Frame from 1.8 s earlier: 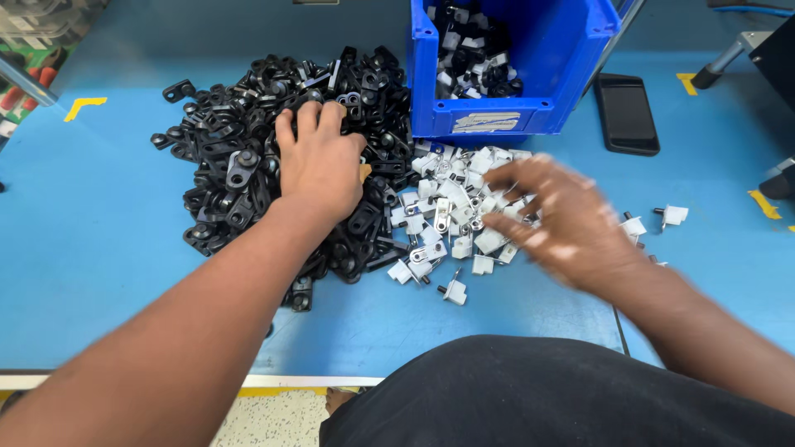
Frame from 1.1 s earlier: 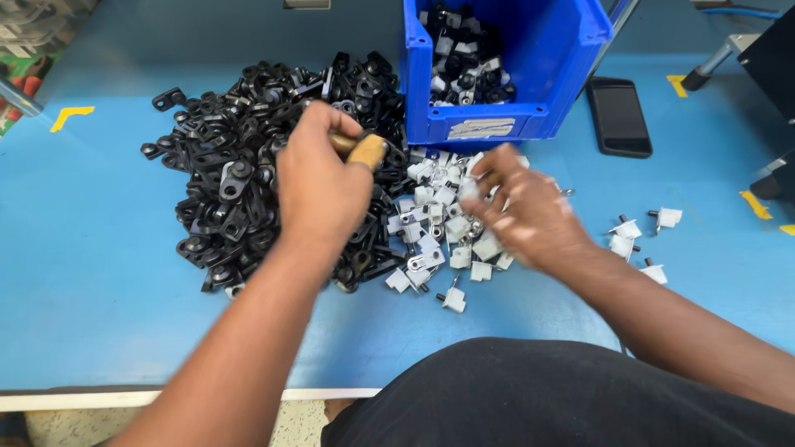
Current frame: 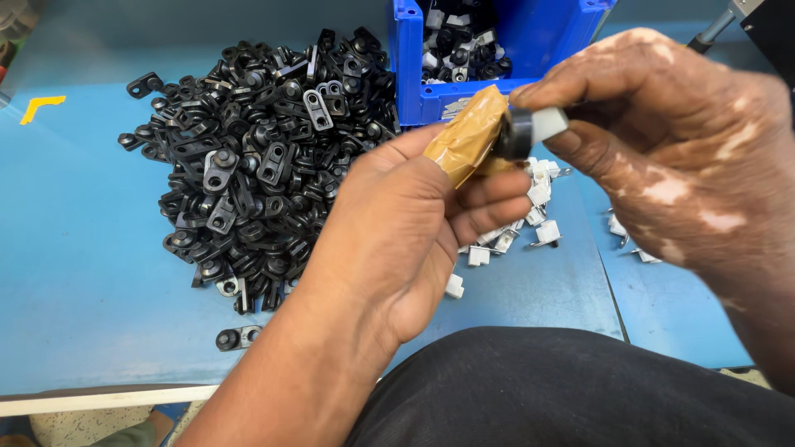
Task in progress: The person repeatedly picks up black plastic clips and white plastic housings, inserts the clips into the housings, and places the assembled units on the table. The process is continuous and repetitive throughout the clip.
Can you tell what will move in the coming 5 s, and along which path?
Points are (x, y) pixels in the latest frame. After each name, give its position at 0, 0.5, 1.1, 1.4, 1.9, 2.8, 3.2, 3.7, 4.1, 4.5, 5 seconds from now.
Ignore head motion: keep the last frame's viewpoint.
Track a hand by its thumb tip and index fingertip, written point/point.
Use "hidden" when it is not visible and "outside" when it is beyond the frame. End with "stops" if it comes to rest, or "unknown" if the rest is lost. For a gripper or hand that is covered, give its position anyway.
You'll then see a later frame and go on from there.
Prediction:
black plastic clip: (514, 133) (509, 122) (542, 132) (557, 113) (603, 68) (569, 123) (547, 145) (522, 169) hidden hidden hidden
white plastic housing with metal tab: (547, 124) (534, 102) (591, 82) (615, 67) (685, 57) (620, 98) (611, 104) (522, 154) (495, 171) hidden hidden
white plastic housing with metal tab: (455, 286) (455, 286) (455, 286) (455, 286) (455, 286) (455, 286) (455, 286) (455, 286) (455, 286) (454, 270) (466, 199)
left hand: (473, 141)/(504, 124) (467, 147)/(476, 70) (524, 98)/(506, 59) (530, 98)/(530, 49) (554, 95)/(591, 5) (550, 97)/(571, 31) (540, 108)/(575, 20) (475, 122)/(513, 149) (423, 244)/(407, 233) (368, 211)/(358, 197) (420, 204)/(438, 186)
right hand: (539, 133)/(539, 99) (541, 122)/(549, 64) (579, 85)/(629, 42) (586, 97)/(619, 58) (623, 48)/(621, 58) (607, 112)/(630, 58) (551, 121)/(600, 84) (521, 186)/(542, 144) (523, 204)/(526, 187) (448, 244)/(438, 255) (480, 204)/(472, 184)

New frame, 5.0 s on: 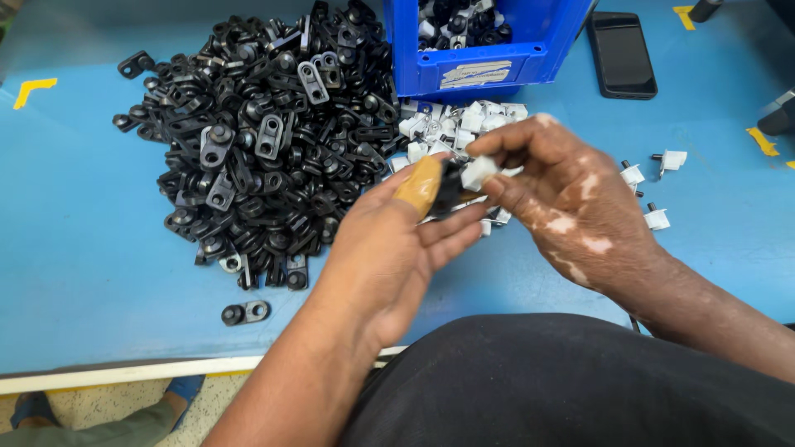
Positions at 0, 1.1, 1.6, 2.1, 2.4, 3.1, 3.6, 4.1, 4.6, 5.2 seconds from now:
black plastic clip: (448, 189) (567, 129) (556, 122) (583, 116) (619, 72) (578, 95) (549, 112) (616, 68) (622, 71) (628, 74)
left hand: (425, 181)/(444, 161) (525, 99)/(528, 61) (514, 95)/(529, 31) (540, 114)/(526, 52) (575, 57)/(584, 17) (547, 87)/(526, 16) (517, 72)/outside (544, 88)/outside (581, 124)/(566, 34) (541, 133)/(570, 62)
right hand: (491, 179)/(481, 158) (579, 83)/(572, 57) (573, 92)/(592, 44) (620, 86)/(637, 8) (674, 31)/outside (615, 71)/(622, 21) (576, 110)/(604, 35) (542, 160)/(645, 56) (592, 181)/(674, 41) (566, 193)/(668, 49)

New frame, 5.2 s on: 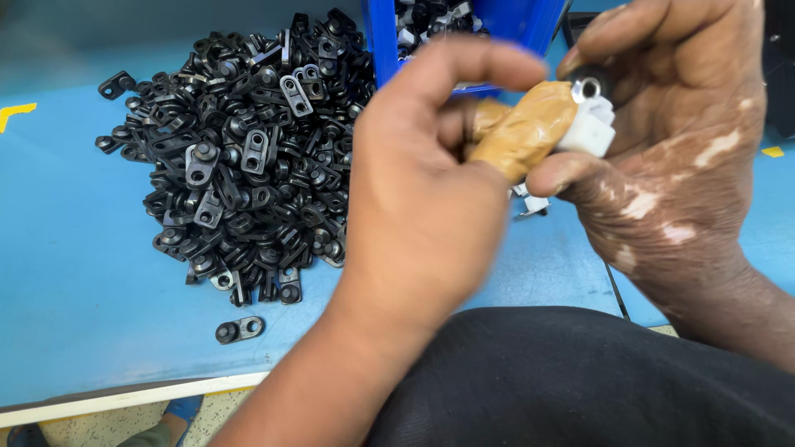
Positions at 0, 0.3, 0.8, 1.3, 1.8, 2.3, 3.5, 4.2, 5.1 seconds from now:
white plastic housing with metal tab: (589, 124) (620, 102) hidden hidden hidden hidden hidden hidden hidden
white plastic housing with metal tab: (644, 230) (644, 230) (644, 230) (631, 208) (654, 182) (623, 202) stops
left hand: (515, 141)/(536, 73) (534, 148)/(552, 75) (324, 107)/(311, 74) (279, 112)/(292, 80) (281, 119)/(294, 81) (289, 114)/(292, 82) (294, 113)/(291, 86) stops
right hand: (539, 197)/(624, 57) (565, 174)/(615, 74) (542, 158)/(588, 91) (599, 226)/(629, 197) (624, 203)/(645, 173) (592, 219)/(612, 189) stops

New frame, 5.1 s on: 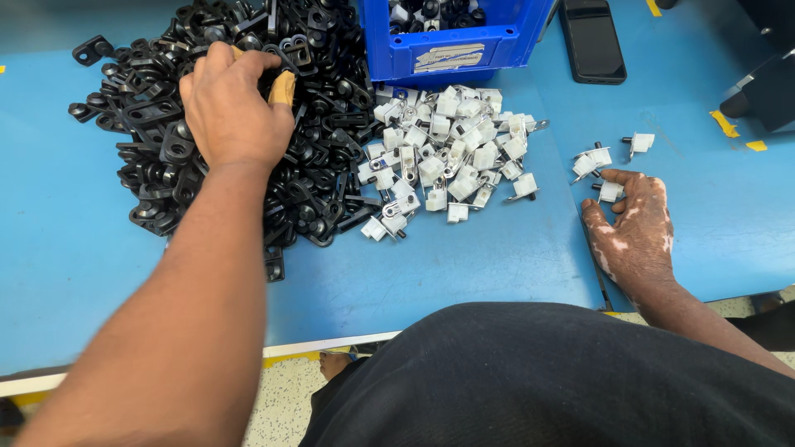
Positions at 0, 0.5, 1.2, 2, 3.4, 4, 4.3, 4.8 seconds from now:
left hand: (278, 91)/(276, 65) (276, 91)/(273, 60) (273, 87)/(273, 61) outside (172, 41)/(202, 17) (169, 47)/outside stops

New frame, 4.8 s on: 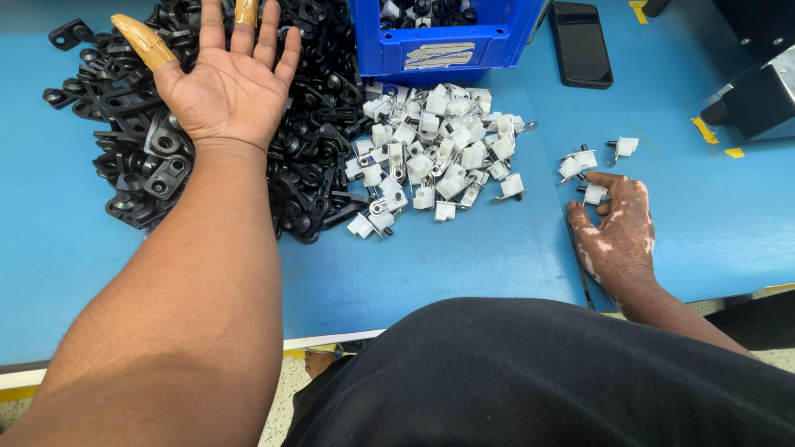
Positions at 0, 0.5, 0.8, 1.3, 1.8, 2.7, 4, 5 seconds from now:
left hand: (150, 44)/outside (144, 32)/outside (149, 34)/outside (150, 28)/outside (175, 38)/outside (178, 40)/outside (172, 38)/outside (367, 115)/(356, 72)

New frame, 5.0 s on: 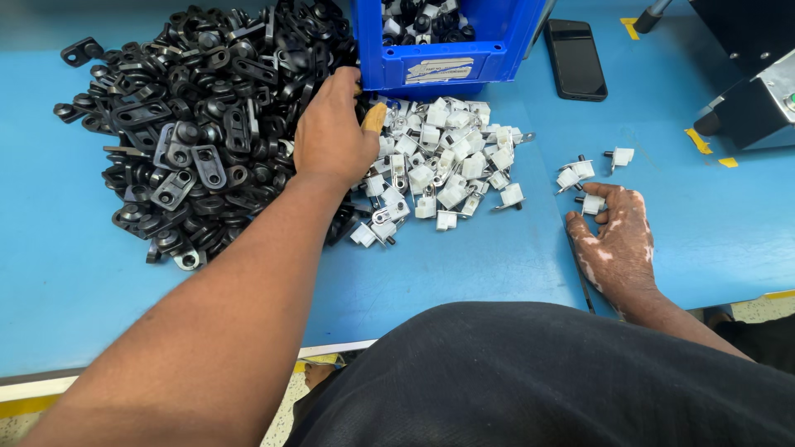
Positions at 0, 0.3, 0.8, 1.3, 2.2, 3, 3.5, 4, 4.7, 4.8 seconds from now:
white plastic housing with metal tab: (593, 204) (593, 203) (593, 202) (592, 201) (588, 199) (586, 198) (604, 200) (524, 152) (504, 154) (508, 143)
black plastic clip: hidden hidden hidden hidden hidden hidden (262, 28) (464, 166) (471, 173) (460, 164)
left hand: (366, 122)/(356, 80) (368, 127)/(356, 78) (364, 128)/(357, 79) (328, 73)/(319, 56) (296, 128)/(298, 108) (295, 129)/(297, 106) (277, 65)/(262, 48) (448, 186)/(459, 167) (446, 163)/(467, 120) (446, 142)/(458, 113)
right hand: (568, 221)/(587, 195) (568, 221)/(588, 194) (569, 220)/(588, 192) (567, 217)/(590, 192) (561, 210)/(587, 190) (561, 206)/(584, 187) (573, 208)/(593, 190) (511, 185)/(519, 140) (501, 182)/(499, 145) (513, 165)/(505, 132)

